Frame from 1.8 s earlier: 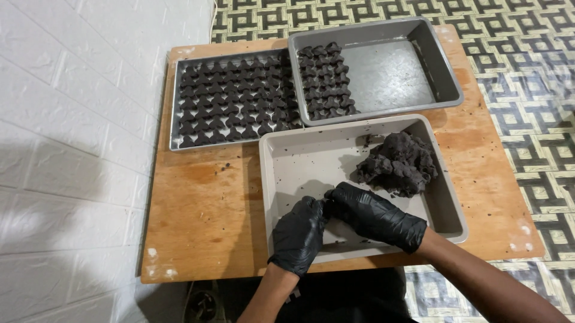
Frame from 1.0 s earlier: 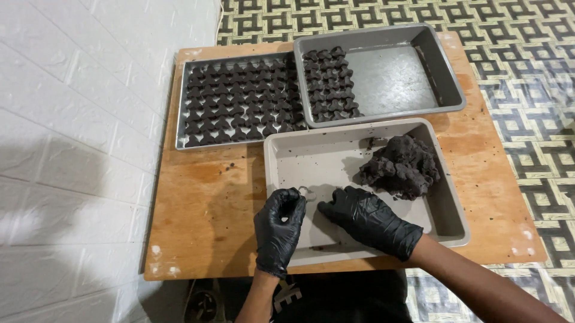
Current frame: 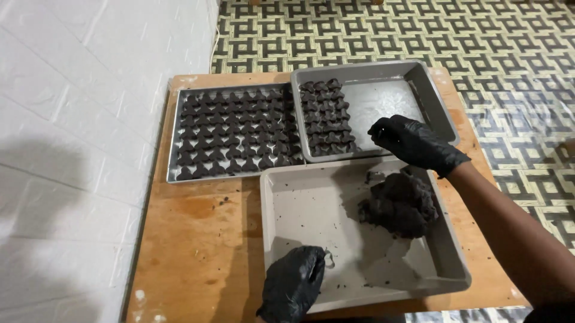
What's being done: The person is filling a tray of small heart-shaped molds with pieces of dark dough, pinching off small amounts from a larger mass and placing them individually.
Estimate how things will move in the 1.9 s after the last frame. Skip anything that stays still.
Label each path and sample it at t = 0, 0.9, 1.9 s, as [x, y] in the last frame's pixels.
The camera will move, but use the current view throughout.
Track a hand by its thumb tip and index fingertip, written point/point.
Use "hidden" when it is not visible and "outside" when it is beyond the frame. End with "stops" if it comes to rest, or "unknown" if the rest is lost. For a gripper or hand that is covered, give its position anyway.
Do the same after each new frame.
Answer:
heart-shaped dark dough piece: [377, 136] [369, 146] [369, 146]
left hand: [321, 261]/[323, 257] [323, 263]/[321, 250] [317, 244]/[325, 233]
right hand: [376, 142]/[372, 134] [379, 134]/[364, 130] [395, 204]/[387, 171]

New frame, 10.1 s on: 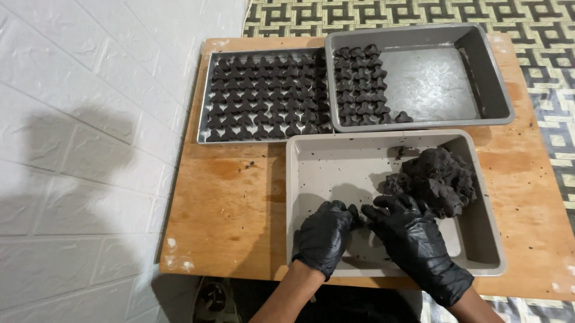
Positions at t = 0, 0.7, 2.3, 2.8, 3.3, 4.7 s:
small metal heart-shaped cutter: [356, 216] [349, 220] [368, 214] hidden hidden hidden
small lump of dark dough: [369, 216] hidden [404, 217] [406, 205] hidden [485, 222]
left hand: [350, 220]/[357, 199] [348, 227]/[352, 225] [377, 247]/[374, 210] unknown
right hand: [389, 228]/[364, 208] [354, 220]/[350, 217] [487, 236]/[489, 220] [398, 225]/[395, 207] [415, 234]/[402, 208] [482, 219]/[458, 214]

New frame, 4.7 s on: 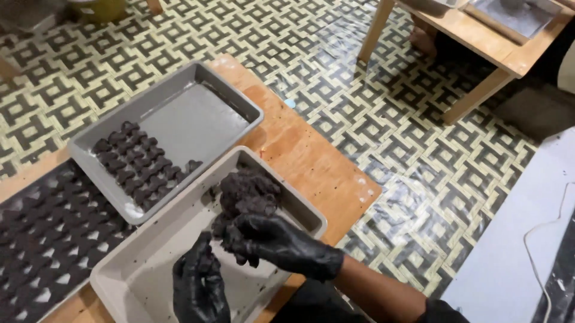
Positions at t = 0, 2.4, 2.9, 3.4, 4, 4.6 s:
small lump of dark dough: [239, 246] hidden hidden [208, 283] hidden hidden
right hand: [240, 241]/[234, 243] [233, 273]/[212, 263] [268, 227]/[264, 212] [199, 285]/[193, 281] [205, 275]/[195, 279] [222, 267]/[209, 270]

